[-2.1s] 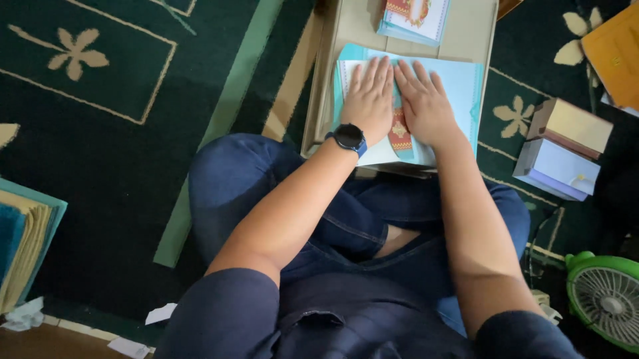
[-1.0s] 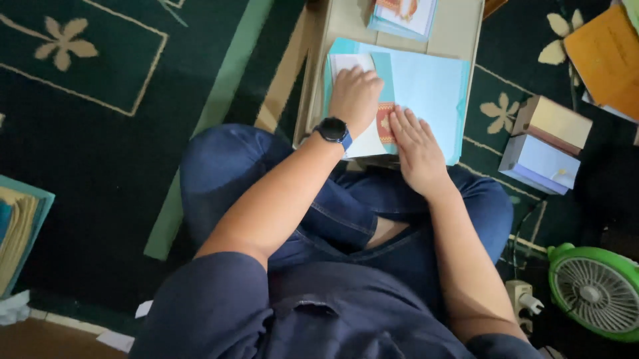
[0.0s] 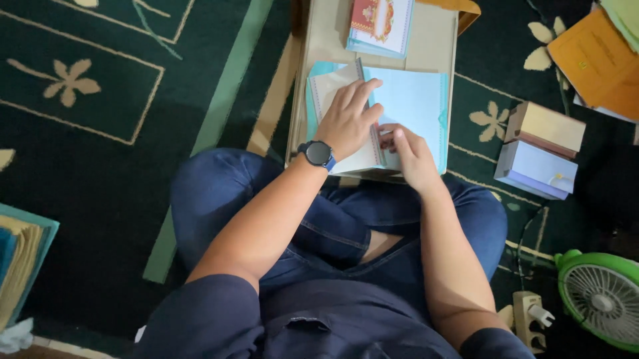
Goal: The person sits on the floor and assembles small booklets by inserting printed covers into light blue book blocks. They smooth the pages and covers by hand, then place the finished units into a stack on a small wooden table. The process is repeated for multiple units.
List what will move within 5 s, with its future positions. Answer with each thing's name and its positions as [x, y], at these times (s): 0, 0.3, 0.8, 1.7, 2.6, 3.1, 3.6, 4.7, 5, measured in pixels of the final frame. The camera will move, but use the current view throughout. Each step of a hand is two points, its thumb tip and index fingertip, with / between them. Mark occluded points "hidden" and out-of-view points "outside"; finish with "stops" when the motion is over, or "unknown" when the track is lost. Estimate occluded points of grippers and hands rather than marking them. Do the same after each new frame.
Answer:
light blue folding card with red and gold print: [349, 118] [341, 118] [341, 127] [341, 123] [416, 97] [412, 39] outside outside outside
light blue folding card with red and gold print: [404, 112] [404, 112] [404, 112] [404, 112] [404, 112] [404, 112] [369, 115] [397, 112] [367, 111]
left hand: [373, 104]/[376, 111] [347, 98]/[338, 73] [353, 103]/[344, 76] [353, 116]/[354, 86] [374, 91]/[374, 77] [378, 100]/[373, 89] [374, 117]/[376, 107] [388, 121]/[394, 105] [374, 91]/[356, 43]
right hand: [400, 131]/[380, 128] [383, 150]/[375, 128] [358, 116]/[356, 85] [371, 140]/[374, 109] [439, 121]/[441, 96] [395, 109]/[417, 93] [405, 36]/[424, 16] [444, 136]/[405, 115] [386, 150]/[382, 126]

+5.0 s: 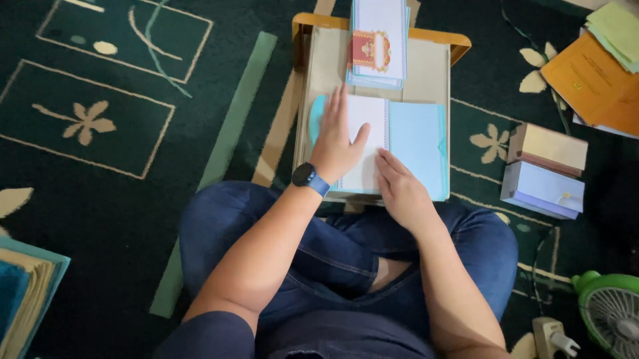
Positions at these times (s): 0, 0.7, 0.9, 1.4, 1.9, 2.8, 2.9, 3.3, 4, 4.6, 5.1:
light blue folding card with red and gold print: [361, 144] [351, 142] [354, 145] [350, 147] [355, 143] [400, 129] [413, 94] [371, 131] [345, 146] [343, 148] [343, 151]
left hand: [367, 125]/[347, 85] [367, 138]/[368, 113] [371, 139]/[371, 114] [370, 141]/[370, 116] [367, 136]/[368, 113] [372, 120]/[376, 116] [359, 109]/[353, 104] [351, 124]/[328, 81] [363, 138]/[366, 115] stops
right hand: [381, 179]/[376, 156] [373, 156]/[383, 128] [380, 163]/[386, 133] [380, 156]/[385, 128] [376, 167]/[387, 141] [417, 139]/[435, 121] [415, 139]/[443, 118] [394, 151]/[402, 134] [379, 171]/[373, 141] [387, 157]/[378, 128] [385, 152]/[375, 124]

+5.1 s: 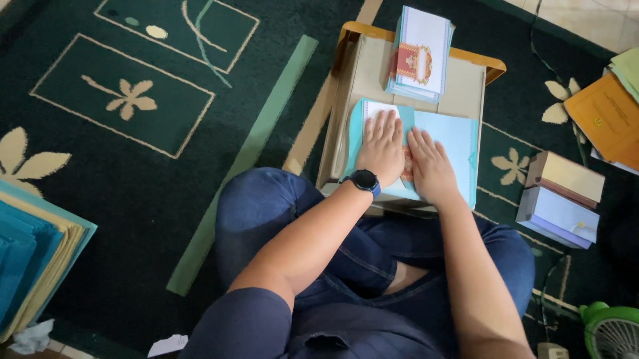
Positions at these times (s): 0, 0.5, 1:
left hand: [398, 145]/[399, 120] [392, 147]/[394, 121] [395, 144]/[395, 146]
right hand: [416, 160]/[408, 132] [411, 139]/[403, 112] [432, 169]/[427, 153]

